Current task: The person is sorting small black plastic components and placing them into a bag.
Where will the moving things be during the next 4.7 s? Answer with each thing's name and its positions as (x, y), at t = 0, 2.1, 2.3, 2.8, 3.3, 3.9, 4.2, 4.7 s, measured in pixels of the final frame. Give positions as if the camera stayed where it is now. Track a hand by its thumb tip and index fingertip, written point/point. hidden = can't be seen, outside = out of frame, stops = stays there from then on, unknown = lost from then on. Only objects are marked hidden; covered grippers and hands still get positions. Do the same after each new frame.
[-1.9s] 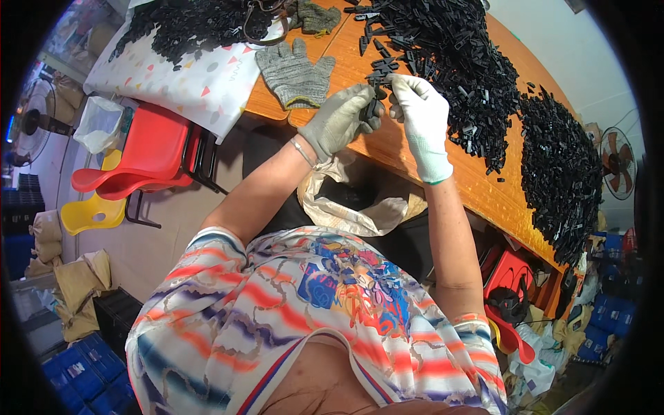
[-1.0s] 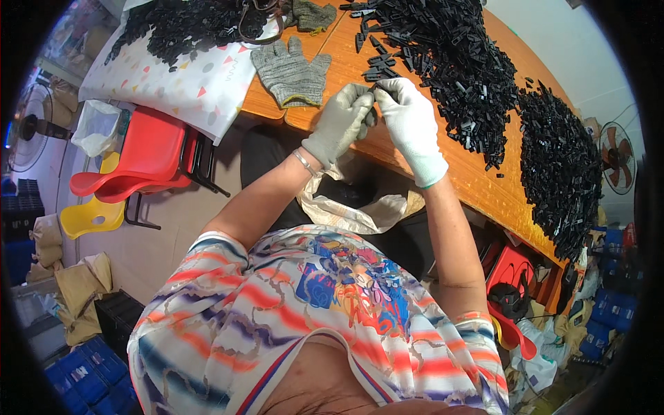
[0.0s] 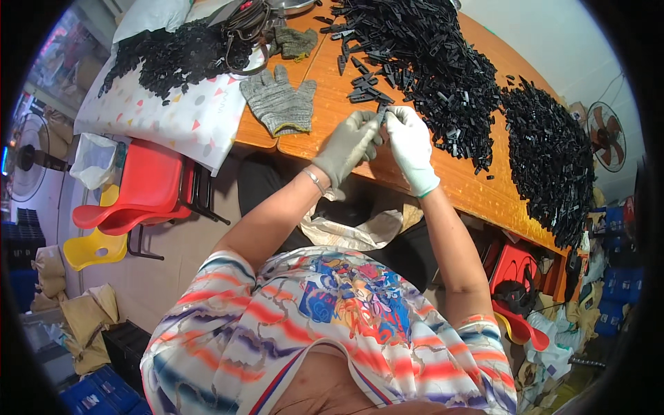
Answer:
black plastic clip: hidden hidden (379, 106) (366, 118) (379, 114) (382, 117) stops
left hand: (376, 118)/(378, 122) (383, 120)/(378, 111) (374, 114)/(369, 109) (359, 107)/(370, 109) (374, 117)/(378, 123) (378, 118)/(381, 121) (380, 119)/(383, 120) (374, 120)/(377, 129)
right hand: (387, 114)/(385, 113) (396, 120)/(401, 118) (399, 124)/(401, 121) (391, 115)/(385, 107) (388, 113)/(385, 103) (390, 117)/(388, 106) (390, 116)/(388, 106) (381, 125)/(383, 123)

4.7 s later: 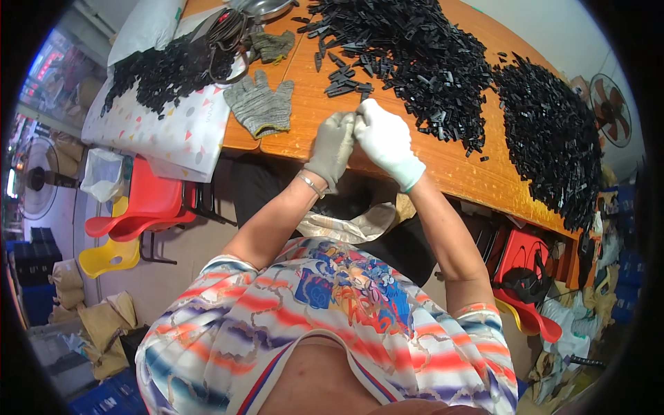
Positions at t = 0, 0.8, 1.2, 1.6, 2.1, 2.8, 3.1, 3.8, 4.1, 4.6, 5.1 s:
left hand: (352, 112)/(357, 122) (352, 122)/(361, 118) (341, 163)/(352, 159) (343, 151)/(348, 140) (356, 86)/(354, 82) (347, 101)/(364, 104) (354, 105)/(361, 110) (356, 106)/(363, 109) (357, 110)/(364, 109) (349, 114)/(357, 127) (365, 105)/(370, 112)
right hand: (359, 117)/(362, 115) (373, 114)/(361, 122) (356, 147)/(355, 155) (429, 129)/(429, 126) (423, 136)/(424, 132) (377, 104)/(374, 106) (368, 95)/(366, 89) (370, 102)/(368, 95) (368, 104)/(368, 97) (356, 123)/(363, 123) (377, 101)/(377, 100)

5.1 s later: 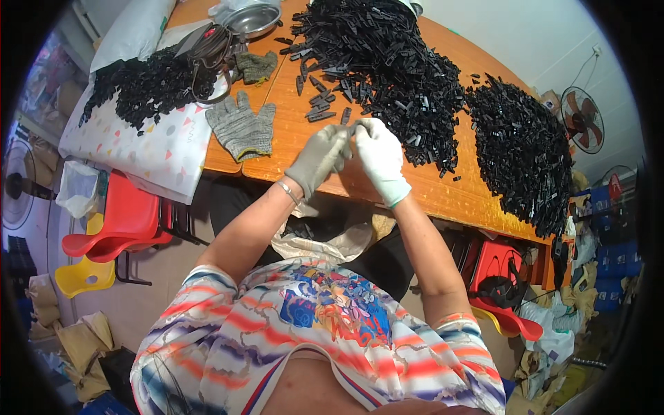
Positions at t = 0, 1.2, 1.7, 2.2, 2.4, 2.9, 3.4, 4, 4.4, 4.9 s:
black plastic clip: (345, 116) (345, 116) (342, 127) (339, 137) (338, 147) (343, 162) (341, 137) (338, 141) (342, 141) hidden
small black plastic insert: hidden hidden (378, 161) (378, 155) (360, 157) (358, 154) (355, 149) (348, 133) hidden hidden
left hand: (345, 131)/(349, 138) (329, 146)/(337, 137) (340, 120)/(341, 117) (342, 143)/(341, 136) (343, 149)/(347, 145) (341, 154)/(343, 144) (340, 144)/(347, 137) (333, 143)/(343, 144) unknown
right hand: (358, 127)/(357, 125) (384, 141)/(388, 138) (387, 147)/(385, 140) (377, 160)/(380, 157) (366, 161)/(367, 156) (350, 159)/(349, 160) (362, 149)/(356, 150) (354, 136)/(352, 133) (352, 137)/(353, 134) (346, 148)/(351, 147)

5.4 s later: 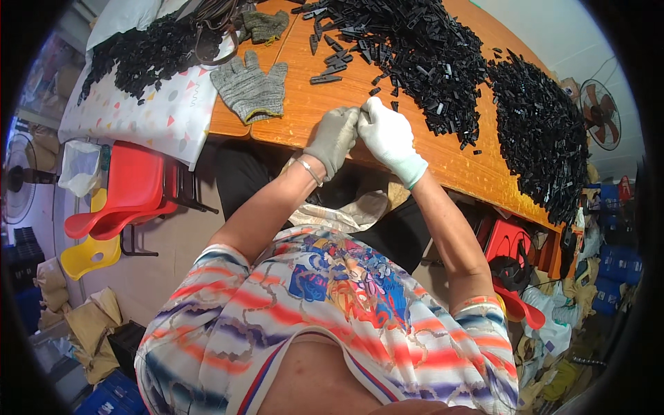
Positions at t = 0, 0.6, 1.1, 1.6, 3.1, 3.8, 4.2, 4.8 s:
black plastic clip: (326, 79) (326, 79) (326, 79) hidden (317, 81) (350, 91) (349, 93) hidden
left hand: (356, 107)/(360, 120) (359, 117)/(367, 127) (319, 168)/(323, 147) (326, 80)/(324, 74) (326, 86)/(321, 71) (342, 95)/(351, 96) stops
right hand: (362, 112)/(366, 110) (374, 107)/(363, 112) (378, 98)/(375, 93) (373, 96)/(372, 95) (354, 103)/(355, 105) (362, 86)/(358, 81) (358, 89)/(355, 84) (353, 95)/(356, 90)

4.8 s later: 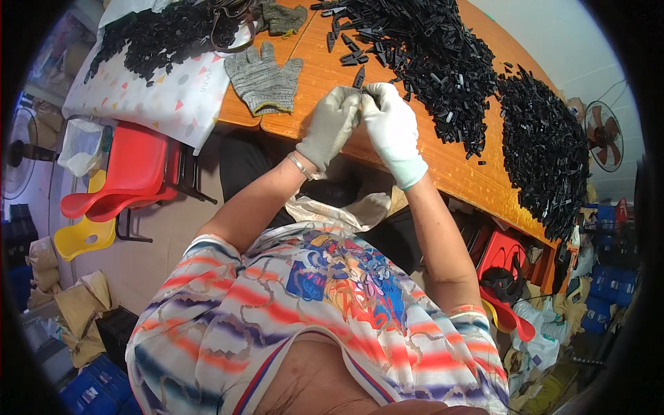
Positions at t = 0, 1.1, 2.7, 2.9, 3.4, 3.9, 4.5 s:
black plastic clip: hidden hidden (376, 98) (372, 98) hidden hidden (374, 122)
left hand: (358, 95)/(364, 101) (354, 99)/(359, 103) (369, 94)/(376, 101) (366, 93)/(374, 100) (371, 96)/(375, 104) (370, 93)/(372, 105) (369, 121)/(373, 134)
right hand: (368, 95)/(370, 91) (364, 102)/(370, 103) (383, 98)/(378, 98) (379, 97)/(376, 96) (375, 100)/(379, 102) (376, 100)/(379, 104) (381, 113)/(376, 125)

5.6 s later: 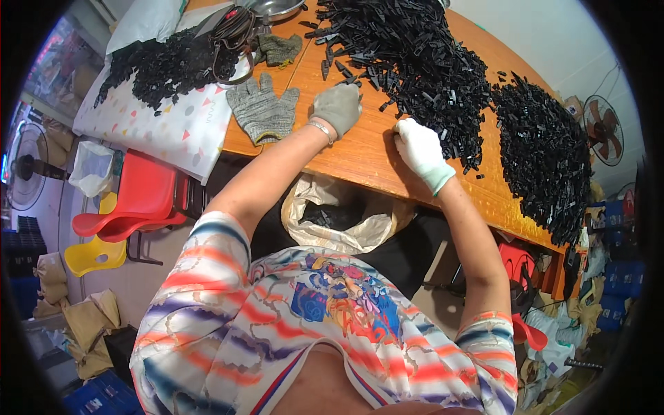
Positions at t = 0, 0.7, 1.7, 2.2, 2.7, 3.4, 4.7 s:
black plastic clip: hidden (367, 106) (370, 116) (372, 122) (353, 163) hidden hidden
left hand: (359, 104)/(348, 101) (361, 107)/(370, 107) (363, 120)/(368, 131) (368, 124)/(373, 127) (353, 171)/(361, 167) (347, 89)/(341, 88) (361, 101)/(355, 94)
right hand: (398, 135)/(397, 130) (379, 102)/(376, 96) (368, 125)/(373, 121) (394, 110)/(384, 117) (363, 153)/(365, 159) (388, 118)/(391, 116) (387, 123)/(381, 121)

